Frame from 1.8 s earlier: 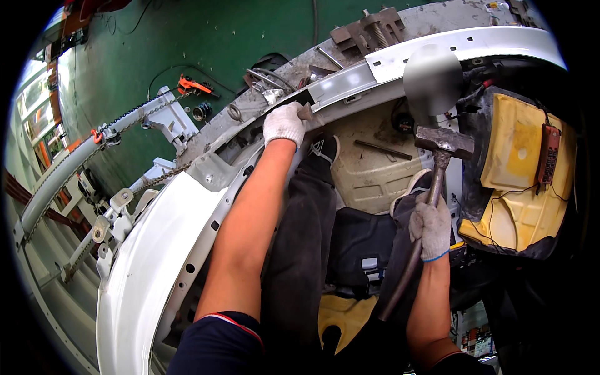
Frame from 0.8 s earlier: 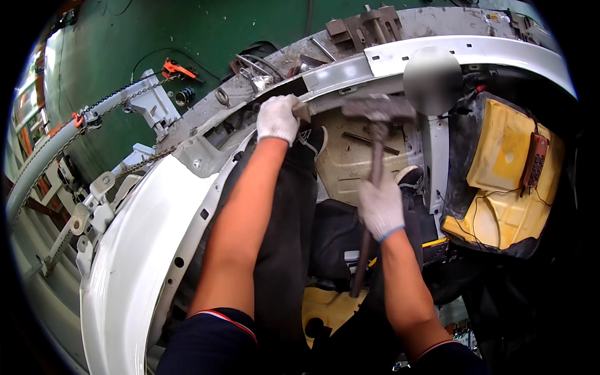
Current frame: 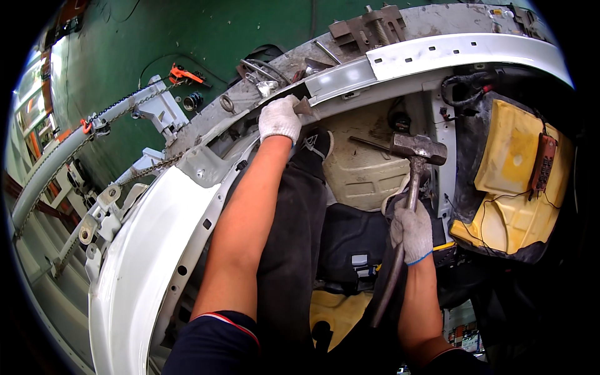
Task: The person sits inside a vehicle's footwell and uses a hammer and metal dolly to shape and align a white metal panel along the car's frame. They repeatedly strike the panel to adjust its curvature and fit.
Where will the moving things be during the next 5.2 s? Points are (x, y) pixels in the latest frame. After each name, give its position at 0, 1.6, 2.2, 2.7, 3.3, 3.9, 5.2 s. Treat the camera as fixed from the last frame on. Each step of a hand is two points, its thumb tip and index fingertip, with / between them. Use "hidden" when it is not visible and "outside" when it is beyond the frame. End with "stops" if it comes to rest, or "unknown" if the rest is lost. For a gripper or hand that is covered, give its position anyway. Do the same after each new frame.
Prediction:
long-handled sledgehammer: (414, 186) (390, 195) (392, 196) (390, 195) (387, 197) (512, 201) (522, 215)
flat steel chisel: (290, 111) (297, 114) (303, 113) (302, 107) (296, 109) stops
left hand: (297, 109)/(296, 109) (313, 109)/(305, 110) (326, 110)/(316, 110) (314, 103)/(307, 102) (306, 108)/(304, 99) (304, 110)/(300, 103) (309, 106)/(308, 104)
right hand: (399, 209)/(401, 210) (383, 210)/(385, 210) (387, 208)/(387, 209) (384, 206)/(386, 209) (380, 200)/(380, 203) (506, 196)/(497, 188) (562, 190)/(564, 175)

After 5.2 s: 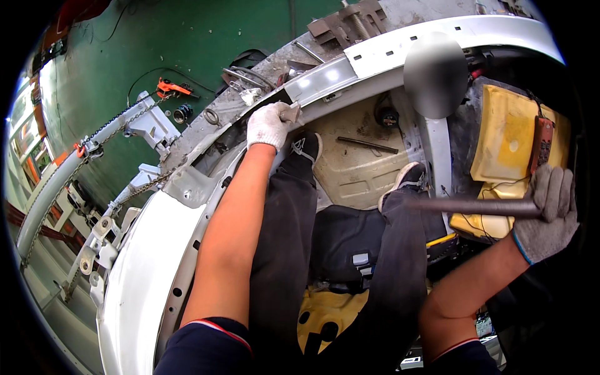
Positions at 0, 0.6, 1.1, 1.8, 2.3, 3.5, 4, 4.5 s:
long-handled sledgehammer: (520, 208) (422, 198) (415, 191) (380, 169) (374, 176) (345, 172) stops
flat steel chisel: (278, 116) (277, 113) (284, 122) (351, 188) (340, 187) (353, 161) stops
left hand: (290, 112)/(289, 110) (290, 111)/(286, 108) (323, 116)/(316, 115) (395, 218)/(399, 201) (342, 157)/(342, 165) (248, 201)/(245, 195) (173, 273)/(182, 262) (211, 219)/(230, 222)
right hand: (562, 179)/(564, 161) (400, 216)/(402, 215) (398, 206)/(399, 206) (375, 203)/(371, 203) (368, 213)/(371, 210) (472, 34)/(476, 17) (468, 30)/(467, 14) (469, 40)/(466, 21)

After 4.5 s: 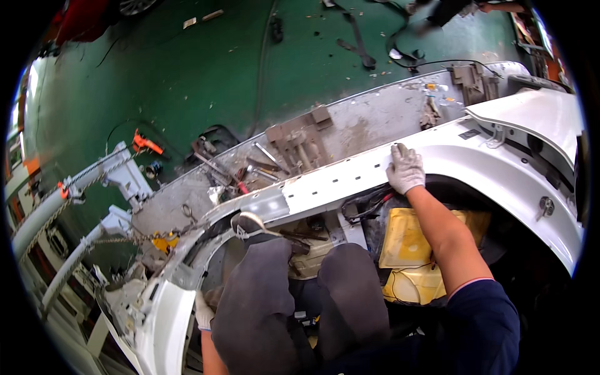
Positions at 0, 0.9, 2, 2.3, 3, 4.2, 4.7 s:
left hand: (194, 291)/(205, 291) (140, 337)/(151, 335) (153, 372)/(165, 374) (154, 365)/(162, 372) (166, 358)/outside (219, 281)/(221, 300) (321, 200)/(332, 209)
right hand: (392, 166)/(396, 146) (392, 172)/(394, 151) (388, 173)/(385, 156) (384, 173)/(383, 159) (383, 18)/(380, 19) (196, 210)/(196, 208) (194, 201)/(192, 203)

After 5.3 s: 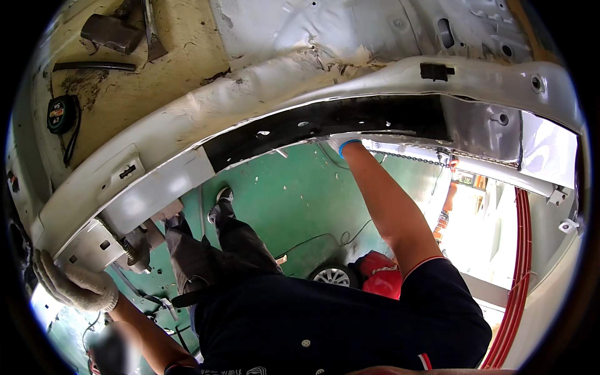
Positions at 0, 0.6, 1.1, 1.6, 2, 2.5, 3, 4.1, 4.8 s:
left hand: (61, 268)/(40, 250) (64, 282)/(39, 260) (343, 114)/(338, 102) (334, 111)/(349, 104) (348, 118)/(346, 106) (328, 121)/(346, 112) (343, 126)/(351, 108) (349, 115)/(338, 100) (343, 137)/(328, 124)
right hand: (315, 117)/(319, 102) (314, 116)/(320, 100) (309, 107)/(312, 104) (310, 110)/(314, 109) (303, 111)/(316, 96) (303, 108)/(318, 91) (303, 110)/(315, 102) (305, 115)/(317, 99) (304, 115)/(315, 99)

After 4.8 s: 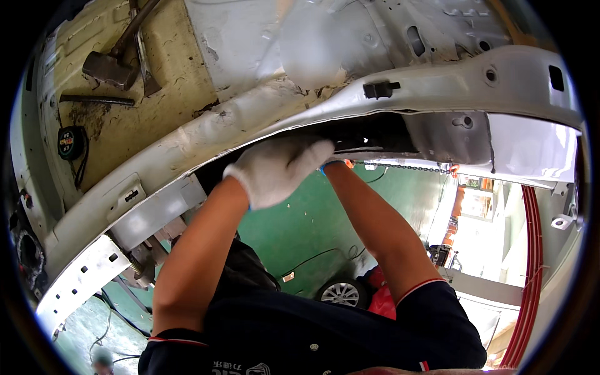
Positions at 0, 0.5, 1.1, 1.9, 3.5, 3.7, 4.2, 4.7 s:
left hand: (319, 157)/(308, 145) (263, 225)/(261, 177) (230, 108)/(234, 102) (205, 79)/(214, 85) (213, 113)/(189, 91) (196, 93)/(181, 88) (192, 138)/(165, 96) (204, 96)/(203, 98)
right hand: (295, 135)/(305, 119) (295, 138)/(301, 122) (297, 125)/(298, 119) (255, 200)/(249, 198) (257, 218)/(254, 218) (254, 218)/(250, 218) (258, 218)/(255, 219) (259, 218)/(255, 219)

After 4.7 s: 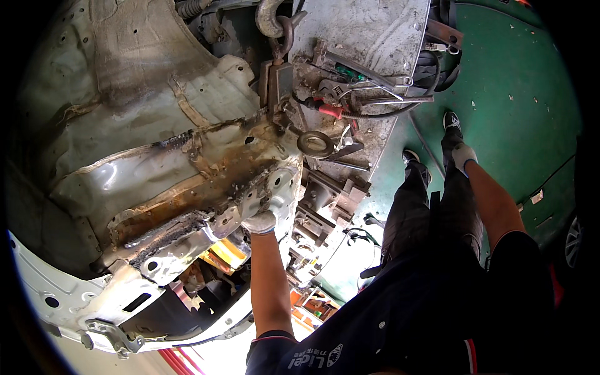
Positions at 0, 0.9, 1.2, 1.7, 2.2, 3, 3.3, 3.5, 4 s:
left hand: (229, 197)/(247, 173) (251, 196)/(246, 176) (235, 198)/(248, 173) (230, 199)/(249, 175) (227, 191)/(246, 167) (223, 193)/(241, 168) (228, 191)/(247, 167) (229, 195)/(246, 169) (224, 199)/(250, 167)
right hand: (455, 149)/(456, 149) (458, 151)/(457, 149) (459, 149)/(458, 148) (406, 142)/(406, 141) (320, 159)/(319, 142) (321, 157)/(316, 139) (328, 154)/(323, 141) (326, 156)/(322, 141) (325, 159)/(322, 144)

